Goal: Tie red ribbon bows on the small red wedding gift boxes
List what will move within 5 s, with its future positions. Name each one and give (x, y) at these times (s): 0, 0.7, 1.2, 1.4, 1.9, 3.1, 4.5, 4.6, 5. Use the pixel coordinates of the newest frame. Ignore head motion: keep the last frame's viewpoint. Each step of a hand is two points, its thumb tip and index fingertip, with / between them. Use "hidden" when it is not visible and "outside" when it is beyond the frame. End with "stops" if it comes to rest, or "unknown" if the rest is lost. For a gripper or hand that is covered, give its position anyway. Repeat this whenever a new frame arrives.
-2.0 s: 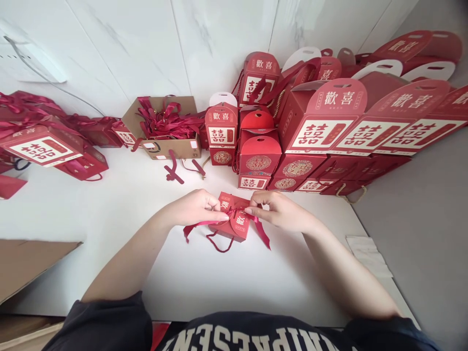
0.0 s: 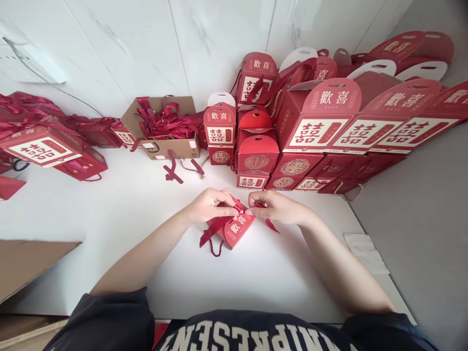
red satin ribbon: (237, 213) (236, 215) (230, 216) (232, 215) (234, 215) (228, 217) stops
left hand: (239, 214)/(236, 216) (233, 218)/(237, 207) (234, 219)/(237, 214) (234, 218)/(236, 211) (233, 216)/(229, 211) (230, 212)/(225, 213) (221, 220)/(208, 224) (221, 220)/(210, 224) (210, 225)/(206, 228)
right hand: (248, 212)/(259, 212) (256, 217)/(254, 222) (235, 220)/(226, 218) (241, 224)/(234, 207) (237, 215)/(239, 214) (238, 215)/(231, 217) (241, 213)/(255, 219) (241, 215)/(254, 219) (248, 211)/(258, 215)

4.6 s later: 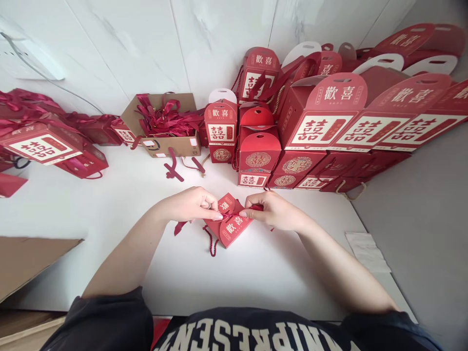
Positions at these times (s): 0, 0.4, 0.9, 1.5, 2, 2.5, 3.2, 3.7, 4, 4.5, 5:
red satin ribbon: (230, 215) (230, 214) (236, 209) (236, 210) (236, 212) (230, 213) (232, 212) (232, 211) (234, 211) (224, 216) (232, 211)
left hand: (222, 218)/(211, 222) (211, 222)/(207, 226) (236, 206)/(233, 212) (233, 212)/(232, 217) (231, 216)/(238, 206) (212, 211)/(204, 219) (227, 222)/(229, 223) (234, 211)/(238, 207) (232, 212)/(238, 206) (234, 212)/(240, 208) (235, 209)/(227, 205)
right hand: (243, 212)/(255, 217) (250, 209)/(260, 213) (249, 209)/(258, 213) (249, 209)/(259, 213) (250, 213)/(246, 217) (251, 202)/(260, 215) (251, 206)/(262, 212) (250, 204)/(261, 212) (251, 213)/(244, 217) (236, 211)/(227, 210) (238, 202)/(239, 204)

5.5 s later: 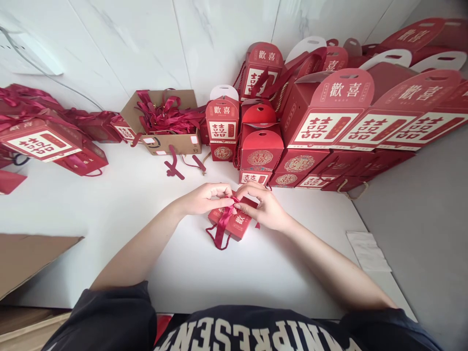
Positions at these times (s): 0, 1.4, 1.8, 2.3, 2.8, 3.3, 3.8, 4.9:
red satin ribbon: (230, 210) (228, 209) (228, 210) (233, 209) (240, 209) (231, 210) stops
left hand: (236, 202)/(234, 206) (235, 197)/(230, 205) (233, 212)/(230, 206) (226, 206)/(230, 209) (229, 210)/(232, 217) (230, 210)/(222, 211) (220, 211)/(215, 217) (207, 208)/(219, 212)
right hand: (237, 205)/(236, 203) (243, 210)/(235, 214) (241, 212)/(237, 212) (240, 213)/(240, 211) (238, 213)/(234, 206) (237, 210)/(234, 206) (245, 207)/(246, 211) (243, 203)/(245, 207)

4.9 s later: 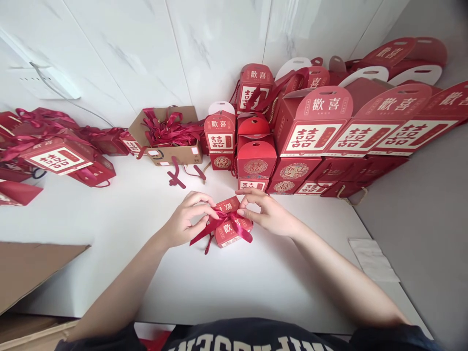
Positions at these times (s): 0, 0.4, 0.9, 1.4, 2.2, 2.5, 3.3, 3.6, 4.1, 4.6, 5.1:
left hand: (207, 216)/(217, 220) (205, 214)/(215, 218) (205, 217)/(223, 214) (213, 212)/(217, 212) (225, 223)/(223, 219) (226, 224)/(214, 223) (226, 224)/(226, 218) (225, 227)/(221, 221) (225, 228)/(221, 222) (222, 222)/(216, 219) (229, 214)/(226, 212)
right hand: (240, 211)/(242, 215) (239, 219)/(242, 219) (239, 215)/(237, 217) (239, 213)/(242, 219) (241, 210)/(243, 218) (236, 224)/(242, 222) (266, 234)/(274, 237) (244, 206)/(241, 205) (240, 213)/(248, 220) (240, 212)/(248, 219) (233, 209)/(240, 213)

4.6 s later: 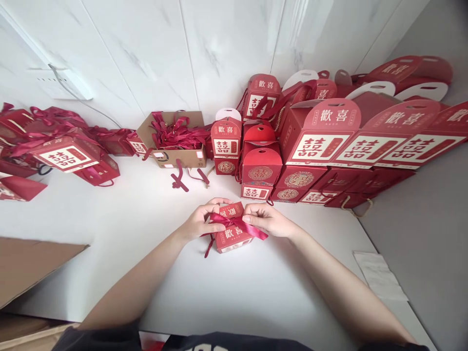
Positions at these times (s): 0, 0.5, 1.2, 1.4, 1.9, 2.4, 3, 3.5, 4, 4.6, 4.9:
small red wedding gift box: (232, 229) (229, 227) (229, 226) (228, 225) (229, 222) (224, 224) stops
left hand: (225, 227)/(219, 224) (233, 219)/(229, 217) (218, 211)/(220, 206) (209, 211)/(213, 203) (222, 208)/(205, 213) (227, 212)/(208, 210) (230, 227)/(204, 217) (228, 229)/(206, 222) (226, 207)/(222, 207) (229, 217)/(226, 216) (215, 214)/(213, 210)
right hand: (244, 218)/(252, 225) (237, 214)/(244, 218) (245, 202)/(246, 210) (248, 202)/(255, 209) (196, 246)/(203, 239) unknown

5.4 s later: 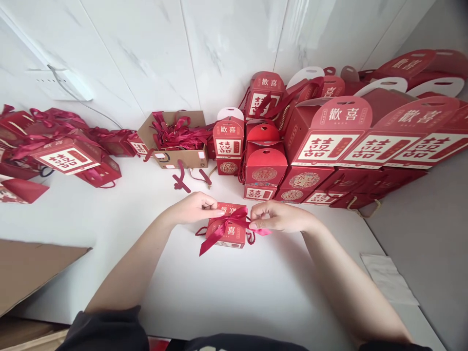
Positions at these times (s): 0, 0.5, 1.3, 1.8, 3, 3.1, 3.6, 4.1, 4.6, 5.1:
red satin ribbon: (227, 219) (228, 220) (228, 222) (228, 221) (233, 215) (235, 216) (228, 213) (230, 213) (233, 216) (235, 214)
left hand: (224, 214)/(208, 220) (225, 223)/(211, 219) (224, 221)/(211, 219) (225, 219)/(215, 223) (231, 214)/(209, 217) (232, 216)/(208, 216) (217, 210)/(213, 205) (213, 233)/(204, 241) (211, 233)/(203, 240) (231, 207)/(229, 208)
right hand: (251, 226)/(260, 231) (265, 239)/(267, 239) (253, 243)/(257, 247) (251, 203)/(250, 210) (244, 209)/(250, 217) (243, 211)/(250, 217) (244, 211)/(246, 217) (245, 213)/(248, 214) stops

